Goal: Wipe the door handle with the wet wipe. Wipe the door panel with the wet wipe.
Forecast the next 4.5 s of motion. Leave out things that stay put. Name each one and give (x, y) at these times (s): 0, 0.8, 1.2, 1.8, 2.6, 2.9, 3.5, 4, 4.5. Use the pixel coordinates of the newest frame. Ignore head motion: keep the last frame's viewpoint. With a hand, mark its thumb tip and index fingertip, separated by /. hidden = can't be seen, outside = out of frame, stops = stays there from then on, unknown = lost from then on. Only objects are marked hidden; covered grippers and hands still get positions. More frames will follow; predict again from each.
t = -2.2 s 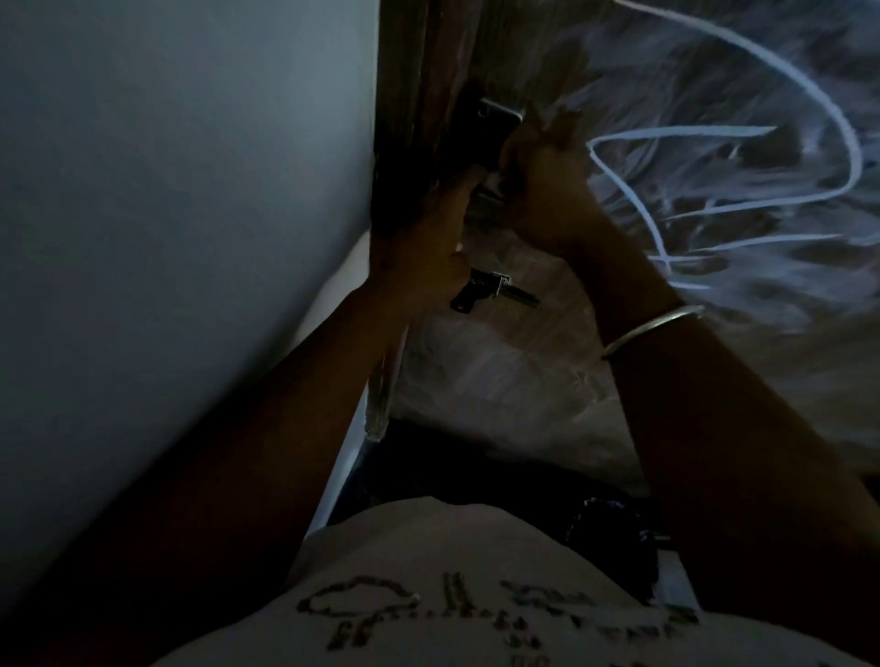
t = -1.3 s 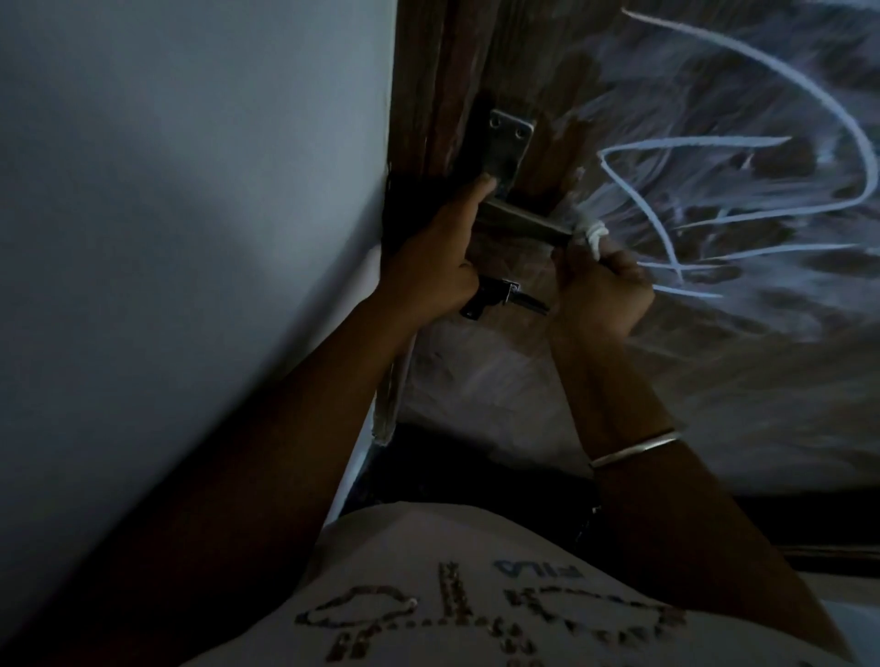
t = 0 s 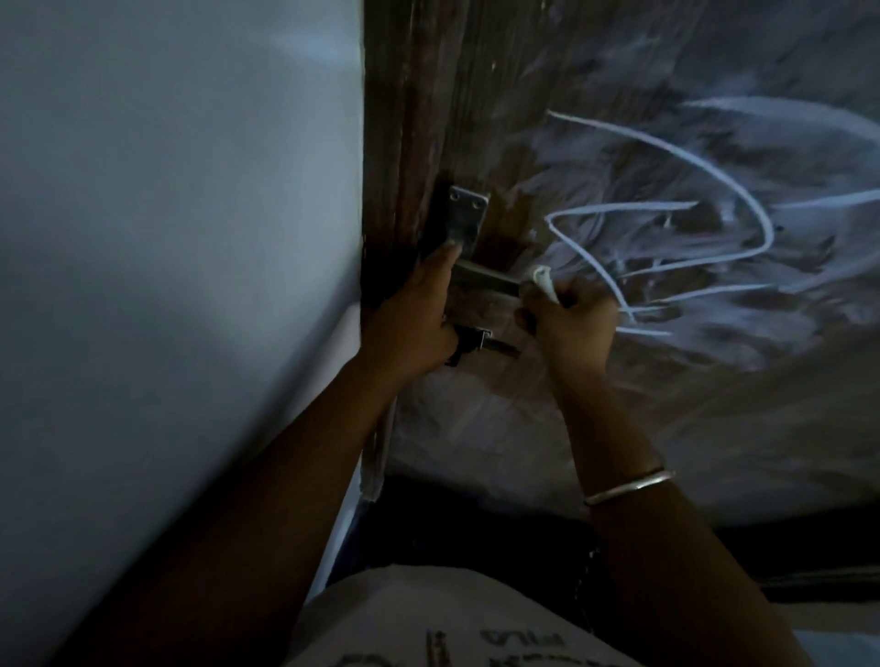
white wet wipe: (545, 282) (493, 13) (481, 53) (520, 44) outside outside outside outside (836, 40)
left hand: (465, 326)/(453, 240) (498, 200)/(480, 118) (500, 225)/(460, 124) (487, 196)/(468, 100) (485, 199)/(467, 98) (498, 187)/(472, 96) (483, 190)/(470, 92) (505, 200)/(489, 104) (577, 215)/(600, 109)
right hand: (524, 278)/(527, 294) (473, 86)/(479, 17) (465, 145)/(467, 78) (499, 132)/(510, 55) (520, 75)/outside (482, 96)/outside (570, 98)/outside (666, 103)/outside (683, 134)/(791, 39)

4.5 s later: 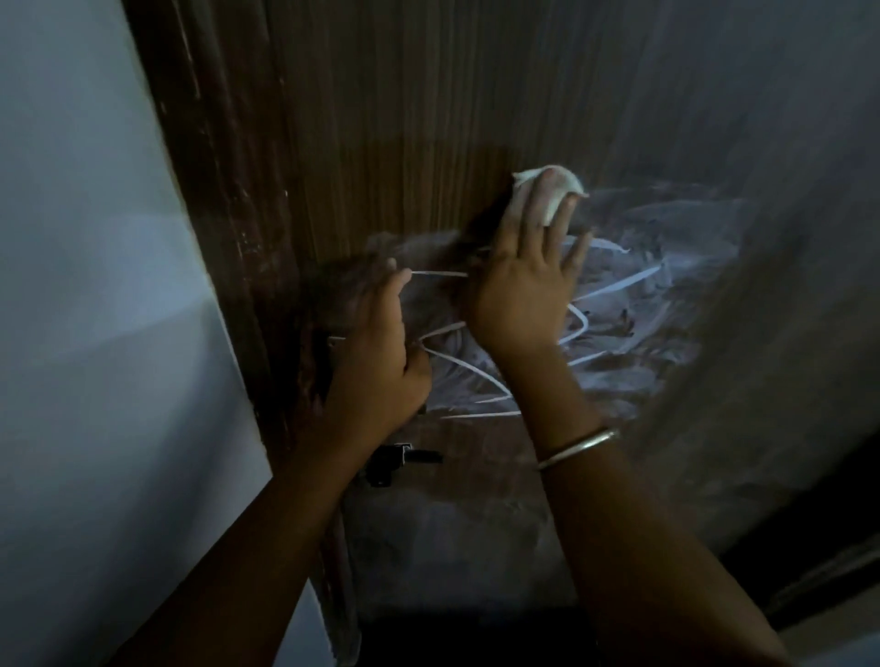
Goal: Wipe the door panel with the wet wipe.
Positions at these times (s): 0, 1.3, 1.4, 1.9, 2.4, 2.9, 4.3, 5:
white wet wipe: (550, 190) (721, 196) (653, 222) (657, 288) (679, 305) (580, 262) (418, 243) (364, 289)
left hand: (417, 341)/(404, 264) (505, 342)/(504, 264) (519, 342)/(524, 264) (543, 353)/(555, 281) (536, 359)/(545, 288) (483, 377)/(478, 309) (343, 360)/(321, 290) (337, 358)/(320, 287)
right hand: (482, 261)/(523, 192) (585, 231)/(689, 185) (549, 282)/(626, 218) (570, 341)/(641, 281) (562, 335)/(653, 293) (485, 332)/(550, 263) (405, 314)/(403, 249) (370, 355)/(349, 306)

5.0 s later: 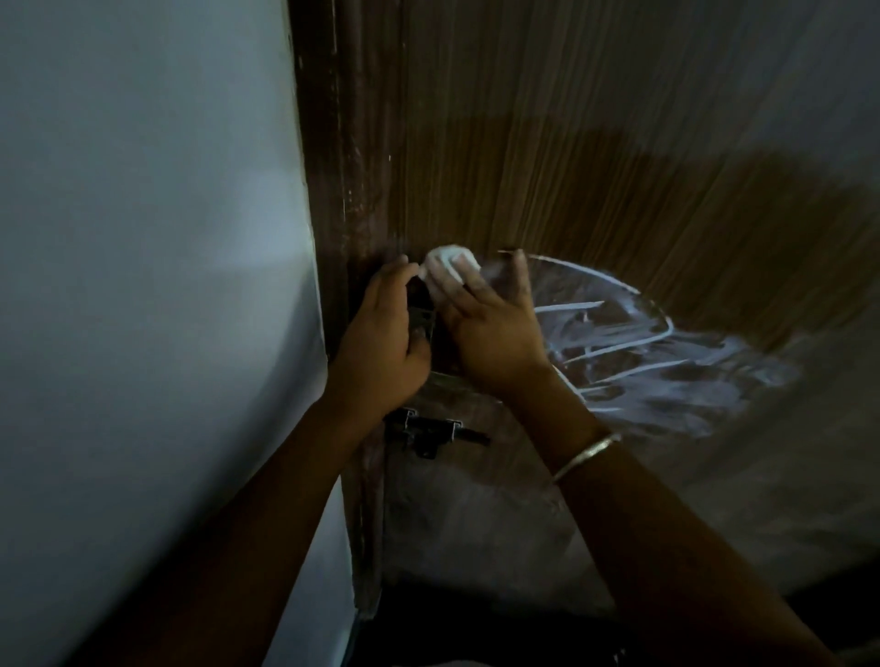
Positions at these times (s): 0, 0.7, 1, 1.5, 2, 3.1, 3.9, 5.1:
white wet wipe: (450, 265) (444, 251) (414, 279) (536, 268) (646, 266) (650, 348) (786, 381) (722, 413)
left hand: (420, 328)/(413, 258) (438, 355)/(404, 297) (423, 352)/(404, 298) (452, 386)/(450, 319) (490, 382)/(496, 316) (513, 391)/(528, 330) (553, 390)/(579, 332) (541, 439)/(562, 391)
right hand: (447, 330)/(433, 280) (444, 311)/(424, 262) (420, 334)/(407, 302) (527, 334)/(523, 270) (577, 328)/(624, 263) (562, 378)/(635, 336) (656, 378)/(784, 367) (632, 414)/(711, 402)

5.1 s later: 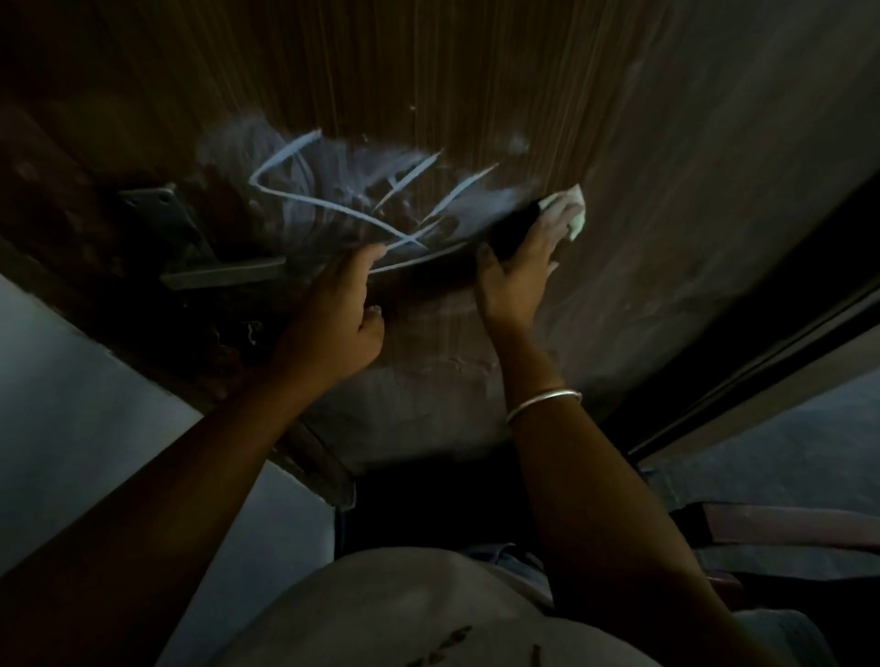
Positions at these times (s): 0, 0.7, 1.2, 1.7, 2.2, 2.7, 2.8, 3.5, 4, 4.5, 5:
white wet wipe: (565, 212) (452, 208) (553, 169) (469, 179) (355, 221) (372, 152) (323, 158) (243, 162) (300, 154) (194, 111) (430, 231)
left hand: (376, 307)/(382, 244) (344, 309)/(341, 244) (320, 309)/(311, 240) (312, 302)/(301, 232) (286, 295)/(265, 227) (232, 286)/(203, 213) (238, 287)/(208, 217) (187, 259)/(159, 185) (190, 264)/(170, 195) (214, 284)/(183, 222) (234, 299)/(224, 241)
right hand: (478, 245)/(555, 204) (403, 283)/(434, 206) (444, 226)/(535, 166) (383, 268)/(434, 180) (349, 307)/(334, 230) (361, 237)/(350, 164) (329, 239)/(299, 176) (282, 223)/(239, 186) (322, 222)/(292, 170) (242, 193)/(183, 145) (399, 296)/(410, 233)

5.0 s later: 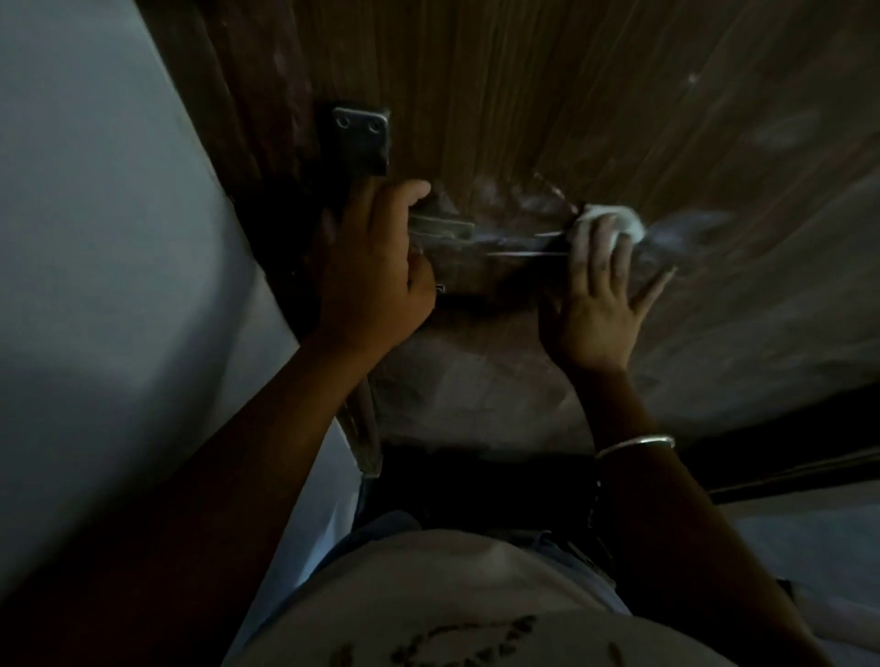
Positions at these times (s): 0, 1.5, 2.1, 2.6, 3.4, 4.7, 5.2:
white wet wipe: (608, 224) (487, 232) (605, 249) (586, 224) (579, 170) (521, 220) (520, 207)
left hand: (418, 250)/(421, 185) (434, 268)/(449, 202) (422, 261)/(442, 199) (399, 251)/(414, 185) (393, 249)/(410, 187) (342, 239)/(345, 188) (352, 233)/(339, 191)
right hand: (543, 285)/(586, 221) (439, 309)/(459, 238) (519, 306)/(576, 247) (494, 283)/(564, 222) (483, 241)/(548, 172) (529, 231)/(531, 232) (343, 210)/(351, 192)

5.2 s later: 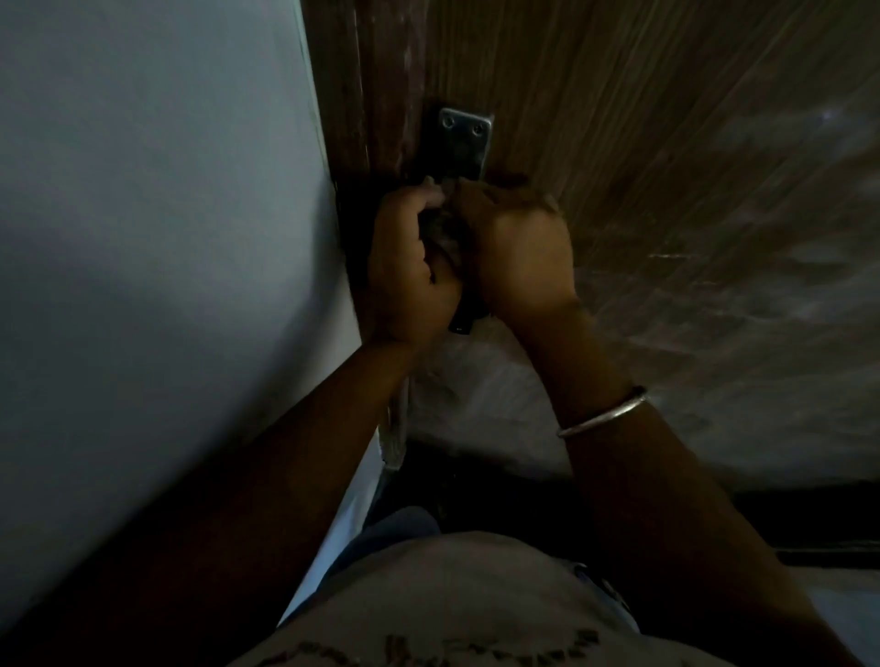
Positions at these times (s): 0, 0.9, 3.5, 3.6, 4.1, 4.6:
white wet wipe: (608, 229) (611, 204) (423, 215) (424, 216) (514, 263) (482, 262)
left hand: (438, 233)/(434, 191) (427, 246)/(431, 200) (419, 292)/(420, 272) (416, 292)/(419, 274) (406, 300)/(415, 281) (412, 303)/(420, 286)
right hand: (437, 211)/(445, 194) (608, 209)/(603, 189) (437, 269)/(432, 237) (442, 269)/(435, 237) (514, 278)/(518, 263) (480, 276)/(483, 253)

